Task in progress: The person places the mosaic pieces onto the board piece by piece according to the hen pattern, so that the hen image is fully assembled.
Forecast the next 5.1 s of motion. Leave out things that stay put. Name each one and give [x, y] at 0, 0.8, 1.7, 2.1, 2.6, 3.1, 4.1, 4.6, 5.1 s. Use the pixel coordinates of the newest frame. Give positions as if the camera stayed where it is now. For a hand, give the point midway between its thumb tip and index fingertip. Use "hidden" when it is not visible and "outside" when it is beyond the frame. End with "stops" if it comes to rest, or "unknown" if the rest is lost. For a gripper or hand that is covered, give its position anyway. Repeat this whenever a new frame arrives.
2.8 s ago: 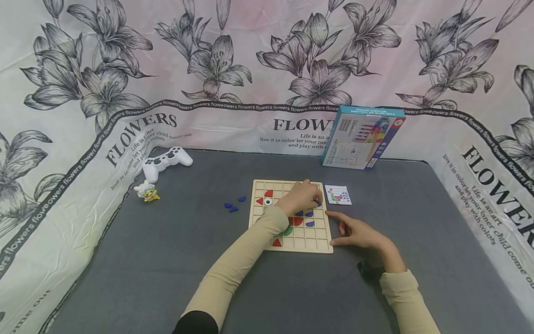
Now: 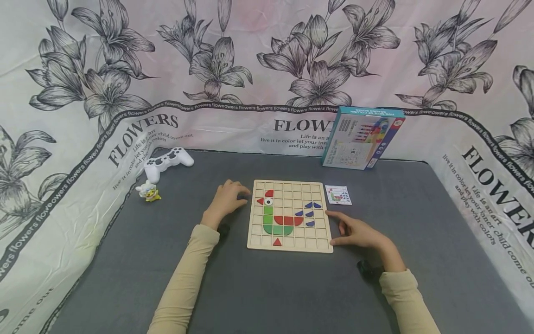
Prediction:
blue half-round mosaic piece: [246, 198] [249, 197] [287, 206] [302, 211] [316, 211] [320, 213] stops
left hand: [254, 197] [256, 197] [294, 209] [308, 212] [321, 213] [325, 214] [307, 209] [281, 207] [256, 203]

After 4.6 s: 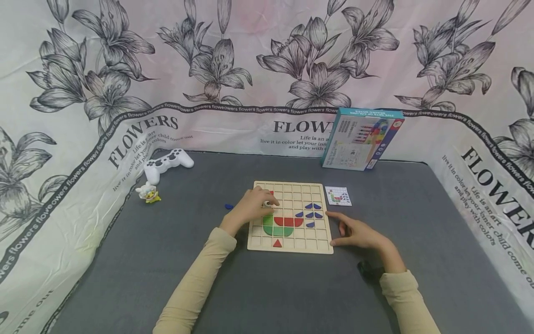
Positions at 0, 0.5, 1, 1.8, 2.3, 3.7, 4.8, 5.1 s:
blue half-round mosaic piece: [229, 207] hidden hidden [232, 205] [250, 208] [305, 215] [321, 223] [320, 224]
left hand: [281, 208] [256, 204] [240, 203] [239, 205] [256, 208] [313, 218] [326, 226] [325, 226]

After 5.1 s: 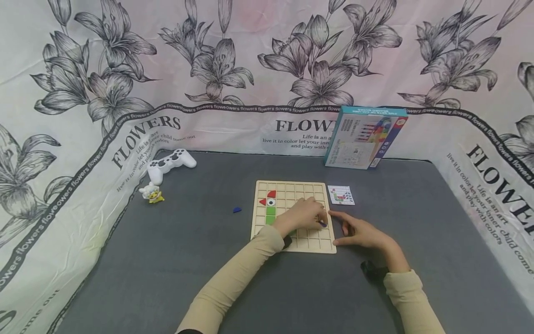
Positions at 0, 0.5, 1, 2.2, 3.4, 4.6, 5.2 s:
blue half-round mosaic piece: [237, 210] [237, 210] [237, 210] hidden hidden [290, 225] [310, 226]
left hand: [328, 226] [317, 221] [291, 214] [245, 214] [256, 210] [296, 226] [315, 227]

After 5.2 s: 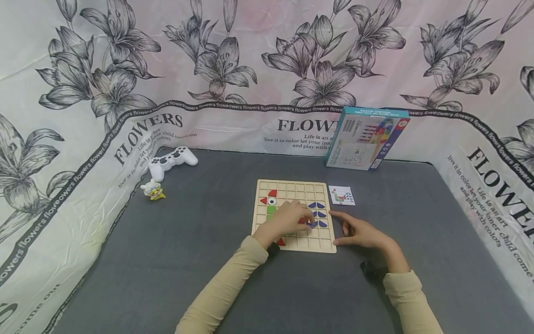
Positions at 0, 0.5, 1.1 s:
blue half-round mosaic piece: [311, 225] [323, 232] hidden
left hand: [316, 227] [328, 232] unknown

